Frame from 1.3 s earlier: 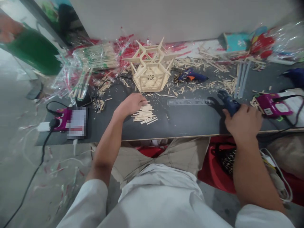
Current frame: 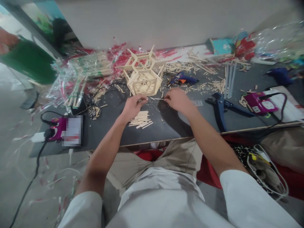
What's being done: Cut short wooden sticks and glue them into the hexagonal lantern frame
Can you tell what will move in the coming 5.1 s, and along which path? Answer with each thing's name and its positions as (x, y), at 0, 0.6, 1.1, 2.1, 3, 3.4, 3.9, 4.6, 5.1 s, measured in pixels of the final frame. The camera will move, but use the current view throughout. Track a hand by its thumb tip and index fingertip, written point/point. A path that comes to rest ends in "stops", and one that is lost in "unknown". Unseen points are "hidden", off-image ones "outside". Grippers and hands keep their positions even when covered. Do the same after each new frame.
blue cutting pliers: (221, 106) (221, 106) (221, 106) (221, 106) (221, 106) (223, 109) (214, 105) (164, 109) (158, 107)
short wooden stick: (158, 99) (153, 101) (144, 100) (145, 99) (140, 96) (143, 96) (149, 98) (153, 103) (150, 104)
left hand: (145, 101)/(147, 101) (143, 101)/(145, 100) (144, 104)/(145, 102) (146, 102)/(146, 106) (141, 100)/(143, 105) (144, 101)/(145, 106) (150, 105)/(149, 110) (151, 110)/(149, 117) (148, 110)/(146, 118)
right hand: (165, 98)/(164, 100) (155, 100)/(153, 100) (144, 100)/(144, 100) (142, 99)/(148, 100) (167, 104)/(169, 102) (216, 116)/(231, 104) (211, 113)/(213, 112) (163, 116)/(170, 119) (160, 110)/(171, 120)

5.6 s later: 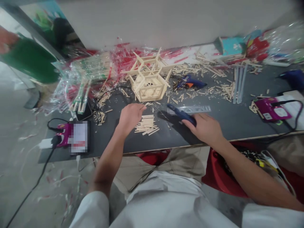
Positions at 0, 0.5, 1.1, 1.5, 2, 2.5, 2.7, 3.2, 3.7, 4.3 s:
blue cutting pliers: (183, 115) (217, 110) (222, 112) (223, 110) (231, 112) (234, 108) stops
blue hot glue gun: (193, 82) (193, 82) (193, 82) (193, 82) (193, 82) (193, 82) (189, 83) (192, 74) (195, 78) (194, 77)
short wooden stick: (147, 104) hidden hidden hidden hidden (132, 100) (136, 98) (135, 89) hidden hidden
left hand: (144, 109)/(144, 115) (146, 113)/(148, 115) (147, 115)/(147, 118) (147, 113)/(148, 116) (149, 113)/(149, 117) (133, 100)/(135, 103) (134, 101)/(136, 105) (129, 89)/(130, 93) (148, 88)/(146, 77) (151, 85)/(147, 74)
right hand: (184, 119)/(191, 120) (213, 115)/(229, 114) (214, 117)/(232, 116) (214, 116)/(231, 113) (223, 118)/(241, 114) (205, 96)/(212, 88) (187, 90)/(194, 80) (191, 83)/(196, 73) (187, 86)/(194, 76) (187, 87)/(194, 79)

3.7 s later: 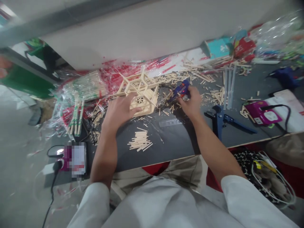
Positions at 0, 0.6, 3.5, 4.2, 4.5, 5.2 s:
blue hot glue gun: (181, 89) (181, 89) (175, 97) stops
long translucent glue stick: (225, 89) (225, 89) (221, 70) (217, 68) (221, 68) (184, 89)
left hand: (136, 108)/(133, 97) (139, 103)/(135, 93) (138, 138)/(143, 137) (144, 141)/(150, 140) (143, 138)/(148, 138) (140, 131)/(145, 133)
right hand: (175, 97)/(181, 87) (176, 97)/(182, 88) (209, 87)/(205, 87) (197, 90)/(198, 89) (204, 85)/(203, 90) (183, 98)/(187, 96)

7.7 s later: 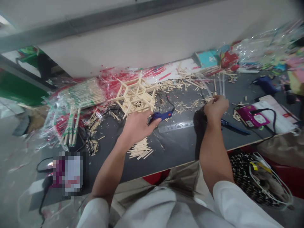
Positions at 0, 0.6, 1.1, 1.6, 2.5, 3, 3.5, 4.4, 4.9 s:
blue hot glue gun: (161, 117) (160, 116) (164, 110) (173, 93) (154, 81) (150, 83) (149, 85) (166, 73) (168, 72)
long translucent glue stick: (207, 89) (199, 94) stops
clear and red plastic wrapper: hidden hidden hidden hidden hidden hidden (111, 87) (125, 73) (121, 62)
left hand: (158, 119)/(152, 120) (158, 119)/(152, 121) (151, 117)/(149, 117) (125, 120)/(123, 126) (135, 131)/(134, 138) (112, 126)/(118, 127) (104, 105)/(110, 107) (115, 83)/(113, 86) (116, 79)/(115, 81)
right hand: (208, 99)/(206, 97) (166, 117)/(164, 104) (160, 119)/(168, 108) (171, 103)/(178, 92) (153, 93)/(161, 83) (156, 92)/(156, 84) (156, 94)/(157, 87) (171, 86)/(176, 80) (171, 86)/(177, 80)

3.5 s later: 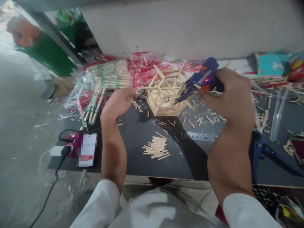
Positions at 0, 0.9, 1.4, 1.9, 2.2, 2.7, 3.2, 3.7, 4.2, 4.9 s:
blue hot glue gun: (201, 79) (234, 70) (236, 68) (226, 71) (212, 71) (188, 80) (209, 70) (190, 80) (185, 80) (191, 76)
short wooden stick: hidden hidden hidden hidden hidden (130, 90) (135, 88) (139, 126) (146, 136) (147, 136)
clear and red plastic wrapper: (145, 71) (159, 59) (161, 44) (172, 57) (156, 54) hidden hidden hidden hidden hidden
left hand: (133, 90)/(136, 94) (145, 68)/(141, 71) (148, 64)/(146, 65) (154, 62)/(152, 59) (146, 61)/(144, 54) (140, 86)/(139, 91) (139, 90)/(143, 94) (139, 128)/(142, 133) (146, 137)/(148, 140) (146, 138)/(148, 141)
right hand: (199, 92)/(204, 84) (228, 87)/(241, 81) (229, 87)/(241, 81) (221, 87)/(226, 78) (210, 86)/(216, 75) (191, 91)/(192, 83) (204, 82)/(209, 74) (192, 88)/(191, 80) (192, 89)/(189, 82) (191, 88)/(194, 81)

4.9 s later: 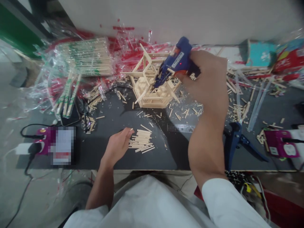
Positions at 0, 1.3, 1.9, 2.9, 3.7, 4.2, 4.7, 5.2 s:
blue hot glue gun: (177, 62) (183, 54) (217, 37) (205, 91) (204, 92) (204, 92) (203, 91) (200, 92)
short wooden stick: (131, 130) (128, 128) (122, 124) (150, 94) (151, 92) (151, 91) hidden hidden
left hand: (130, 132)/(132, 135) (127, 131)/(131, 130) (123, 128)/(128, 126) (152, 97)/(153, 111) (155, 91)/(154, 109) (155, 91)/(155, 109) (131, 105)/(131, 114) (149, 104)/(153, 80)
right hand: (177, 77)/(180, 68) (175, 64)/(183, 56) (196, 58)/(213, 46) (199, 100)/(207, 97) (197, 101)/(206, 96) (197, 101)/(205, 96) (198, 101)/(206, 95) (196, 100)/(204, 95)

